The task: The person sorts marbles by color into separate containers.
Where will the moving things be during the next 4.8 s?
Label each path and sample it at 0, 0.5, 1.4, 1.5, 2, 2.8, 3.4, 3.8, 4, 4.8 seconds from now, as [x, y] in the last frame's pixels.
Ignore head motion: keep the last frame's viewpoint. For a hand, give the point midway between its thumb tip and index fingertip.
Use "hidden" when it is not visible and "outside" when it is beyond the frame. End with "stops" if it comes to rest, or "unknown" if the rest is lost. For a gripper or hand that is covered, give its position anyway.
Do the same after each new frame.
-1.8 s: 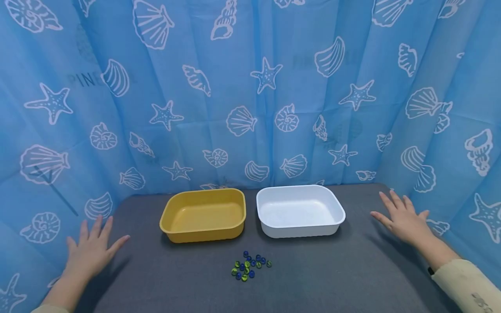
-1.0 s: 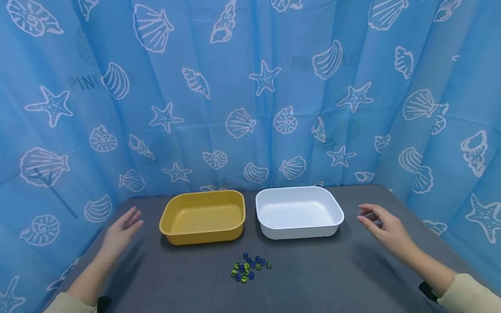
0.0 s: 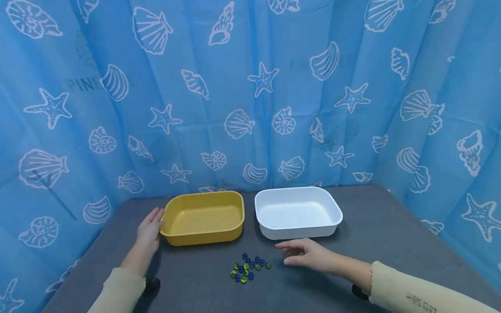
blue glass marble: [262, 263] [262, 263] [261, 261] [261, 261] [261, 260] [258, 246] [245, 231] [232, 216] [226, 211] [212, 214]
right hand: [285, 253] [270, 257] [266, 263] [266, 263] [266, 264] [262, 248] [249, 232] [237, 218] [230, 212] [216, 214]

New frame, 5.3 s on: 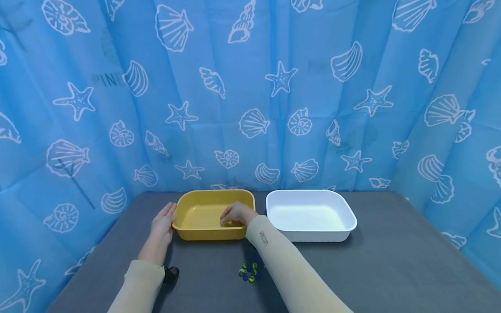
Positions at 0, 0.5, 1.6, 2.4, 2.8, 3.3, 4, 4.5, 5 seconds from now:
blue glass marble: [266, 260] [266, 260] [266, 260] [266, 260] [265, 260] [264, 259] [264, 258] [263, 257] [253, 236]
right hand: [225, 221] [228, 216] [249, 221] [269, 258] [270, 259] [269, 260] [269, 261] [267, 256] [258, 238]

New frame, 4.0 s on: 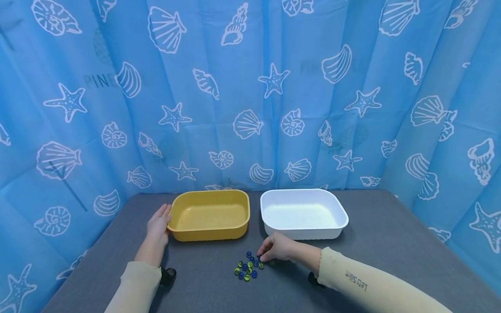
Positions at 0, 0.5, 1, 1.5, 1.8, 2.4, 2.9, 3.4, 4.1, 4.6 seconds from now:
blue glass marble: [259, 256] [258, 255] [248, 235] [234, 213] [225, 207] [217, 208] [217, 219] [219, 221] [210, 216] [210, 216]
right hand: [264, 259] [262, 254] [253, 237] [239, 215] [230, 206] [222, 210] [221, 218] [223, 220] [224, 199] [234, 209]

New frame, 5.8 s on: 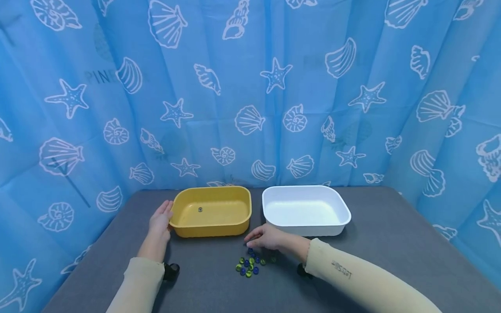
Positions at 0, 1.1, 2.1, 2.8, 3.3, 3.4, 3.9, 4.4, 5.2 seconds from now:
blue glass marble: [250, 251] [249, 250] [248, 249] [243, 236] [232, 208] [231, 205] [219, 206] [222, 214] [191, 209]
right hand: [251, 245] [253, 249] [253, 250] [249, 238] [238, 210] [236, 206] [224, 205] [226, 213] [230, 192]

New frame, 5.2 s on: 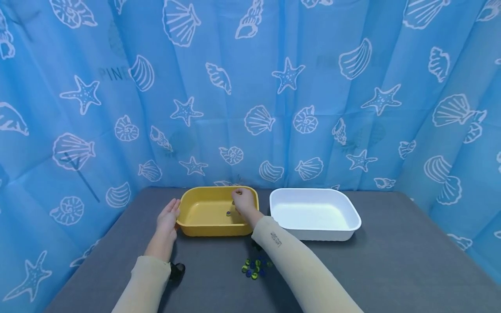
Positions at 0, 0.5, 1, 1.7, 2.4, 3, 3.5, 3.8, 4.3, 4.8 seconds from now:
blue glass marble: [259, 257] [259, 257] [259, 257] [259, 257] [259, 257] [258, 257] [257, 256] [257, 256] [256, 248] [249, 215]
right hand: [238, 192] [237, 187] [245, 208] [259, 245] [263, 258] [263, 258] [263, 256] [263, 255] [261, 248] [253, 217]

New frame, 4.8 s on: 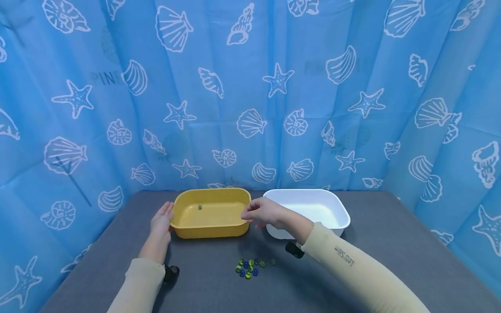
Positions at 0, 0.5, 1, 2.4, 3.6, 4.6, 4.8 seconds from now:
blue glass marble: [242, 215] [231, 205] [220, 206] [218, 220] stops
right hand: [246, 217] [235, 205] [224, 205] [223, 205] [251, 239] [259, 263] [260, 262]

